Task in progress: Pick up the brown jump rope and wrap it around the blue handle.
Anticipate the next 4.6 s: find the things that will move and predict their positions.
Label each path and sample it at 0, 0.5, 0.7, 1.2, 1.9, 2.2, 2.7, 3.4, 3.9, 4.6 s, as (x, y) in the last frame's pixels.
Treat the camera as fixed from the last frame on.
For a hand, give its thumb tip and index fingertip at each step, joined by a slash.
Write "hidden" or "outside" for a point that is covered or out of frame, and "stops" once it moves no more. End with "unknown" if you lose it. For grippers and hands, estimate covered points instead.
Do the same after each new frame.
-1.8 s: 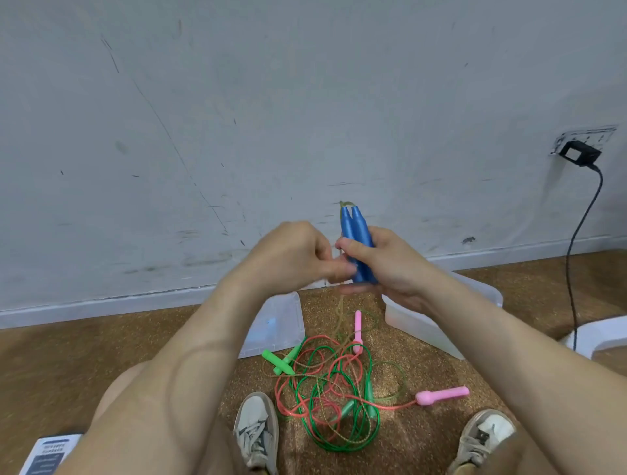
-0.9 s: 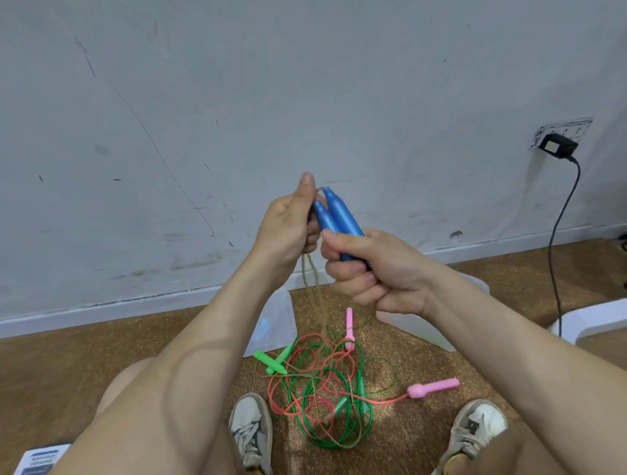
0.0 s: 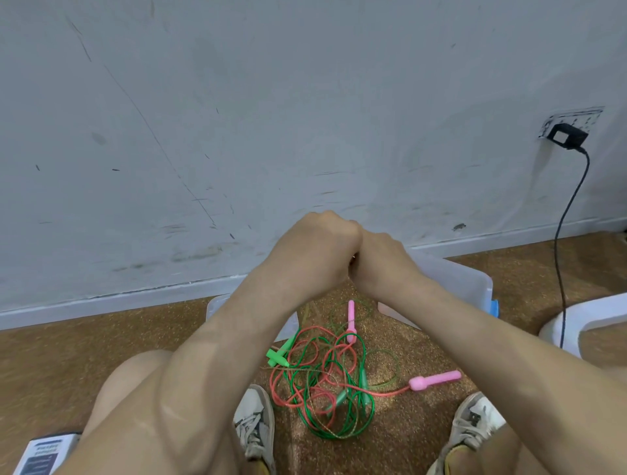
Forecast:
brown jump rope with blue handles: (354, 235) (339, 257) (333, 249) (406, 182) (346, 260) (346, 261) (340, 256) (376, 207) (356, 243) (359, 218)
left hand: (338, 242)/(342, 246) (340, 236)/(342, 240) (327, 243)/(319, 251) (364, 230)/(365, 241) (344, 236)/(349, 231) (349, 238)/(343, 231) (355, 220)/(332, 240) (353, 239)/(348, 242) (345, 231)/(341, 260) (340, 219)/(344, 238)
right hand: (350, 250)/(348, 237) (323, 267)/(340, 270) (324, 268)/(339, 264) (406, 177)/(407, 180) (335, 272)/(348, 246) (323, 274)/(345, 254) (333, 255)/(354, 252) (374, 207)/(389, 204) (357, 253)/(365, 230) (344, 221)/(343, 229)

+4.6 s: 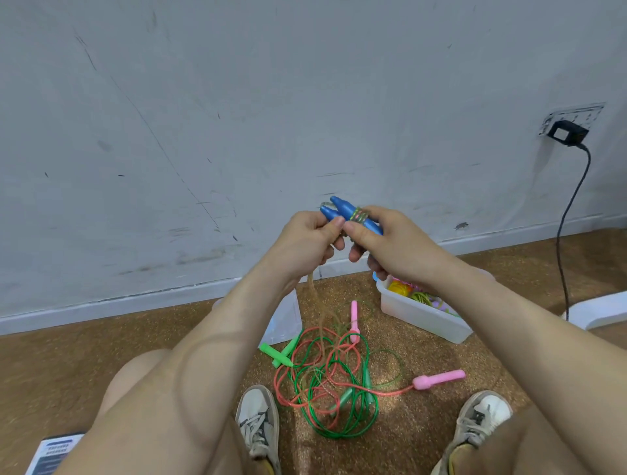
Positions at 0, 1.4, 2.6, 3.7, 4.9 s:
brown jump rope with blue handles: (357, 218) (372, 260) (363, 217) (356, 285) (361, 216)
left hand: (338, 219)/(342, 238) (353, 245)/(354, 249) (356, 234)/(365, 247) (366, 272)/(347, 276) (353, 233)/(347, 230)
right hand: (342, 221)/(341, 229) (368, 270)/(376, 267) (370, 185)/(371, 215) (357, 266)/(351, 266) (363, 213)/(372, 203)

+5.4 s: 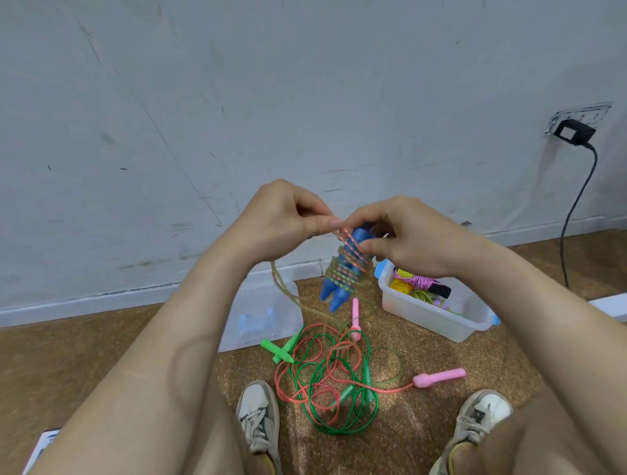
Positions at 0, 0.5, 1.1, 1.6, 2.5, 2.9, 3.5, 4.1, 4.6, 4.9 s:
brown jump rope with blue handles: (347, 267) (356, 193) (360, 203) (363, 203) (362, 230) (356, 214) (371, 200) (360, 196) (363, 215) (350, 207)
left hand: (341, 218)/(337, 222) (348, 211)/(352, 212) (341, 247)/(344, 243) (351, 253)/(336, 252) (360, 189)/(369, 225) (348, 186)/(355, 201) (348, 181)/(347, 200) (343, 176)/(346, 188) (352, 225)/(376, 191) (358, 225)/(360, 190)
right hand: (360, 244)/(339, 237) (379, 192)/(372, 176) (370, 199)/(367, 182) (375, 196)/(371, 180) (376, 209)/(368, 184) (332, 240)/(341, 199) (370, 238)/(355, 213) (351, 227)/(348, 207) (373, 226)/(338, 230) (370, 184)/(338, 218)

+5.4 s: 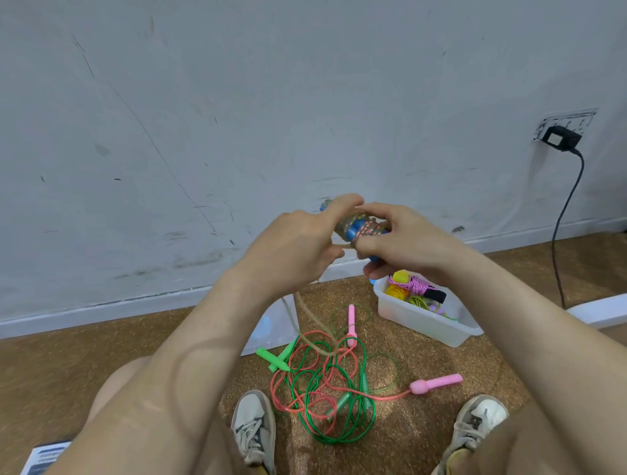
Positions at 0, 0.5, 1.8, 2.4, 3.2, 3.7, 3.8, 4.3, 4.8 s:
brown jump rope with blue handles: (357, 227) (347, 260) (357, 213) (359, 216) (348, 254) (345, 231) (349, 229) (359, 267) (377, 257)
left hand: (344, 245)/(361, 196) (351, 247)/(351, 241) (324, 215)/(339, 215) (341, 235)/(342, 239) (341, 229)/(339, 233) (321, 213)/(325, 212) (317, 214)/(323, 217) (308, 244)/(316, 239) (318, 224)/(325, 240)
right hand: (358, 250)/(343, 222) (356, 260)/(342, 236) (359, 211)/(338, 211) (351, 225)/(355, 200) (327, 281)/(330, 243) (331, 271)/(320, 245) (329, 260)/(321, 241) (330, 261)/(331, 263) (355, 250)/(346, 267)

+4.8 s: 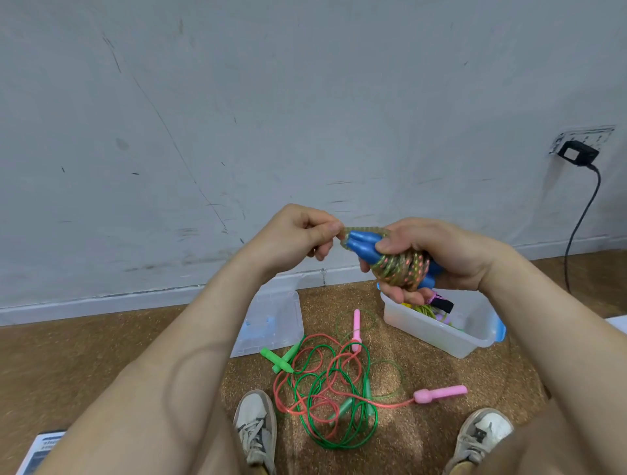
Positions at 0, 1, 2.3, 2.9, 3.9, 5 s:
brown jump rope with blue handles: (395, 262) (402, 279) (390, 277) (389, 272) (375, 258) (371, 237)
left hand: (335, 227)/(343, 243) (348, 280)/(344, 282) (350, 255)/(352, 251) (353, 245)/(342, 245) (338, 224)/(339, 221) (336, 223)/(332, 233)
right hand: (376, 254)/(363, 271) (375, 274)/(381, 287) (362, 272)/(353, 271) (360, 267)/(368, 270) (357, 220)/(352, 248) (367, 191)/(349, 223)

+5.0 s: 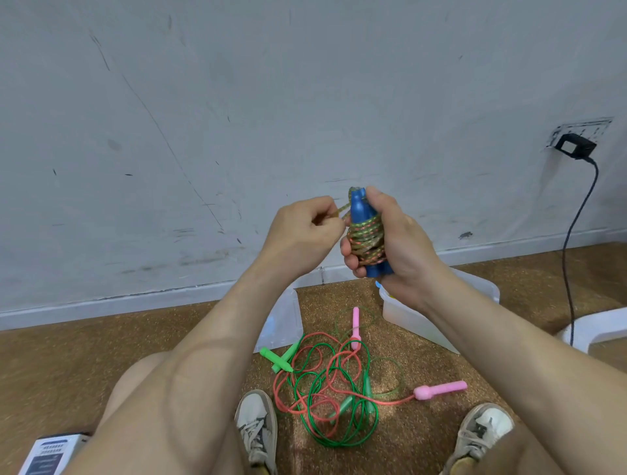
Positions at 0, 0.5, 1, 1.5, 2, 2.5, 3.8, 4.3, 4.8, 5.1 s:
brown jump rope with blue handles: (367, 235) (373, 250) (380, 242) (369, 231) (390, 218) (381, 219) (386, 251) (380, 256) (399, 260) (402, 254)
left hand: (332, 222)/(328, 232) (333, 239)/(333, 258) (350, 211)/(363, 230) (345, 202)/(356, 223) (352, 232)/(371, 213) (359, 220)/(366, 219) (361, 255)/(369, 240) (369, 235)/(362, 238) (354, 245)/(362, 240) (359, 246)/(367, 236)
right hand: (362, 189)/(344, 222) (349, 210)/(350, 248) (358, 200)/(348, 230) (348, 194)/(356, 208) (385, 191)/(373, 201) (369, 210)/(365, 214) (360, 272)/(365, 263) (342, 264)/(353, 264) (361, 255)/(375, 264) (368, 247)/(378, 257)

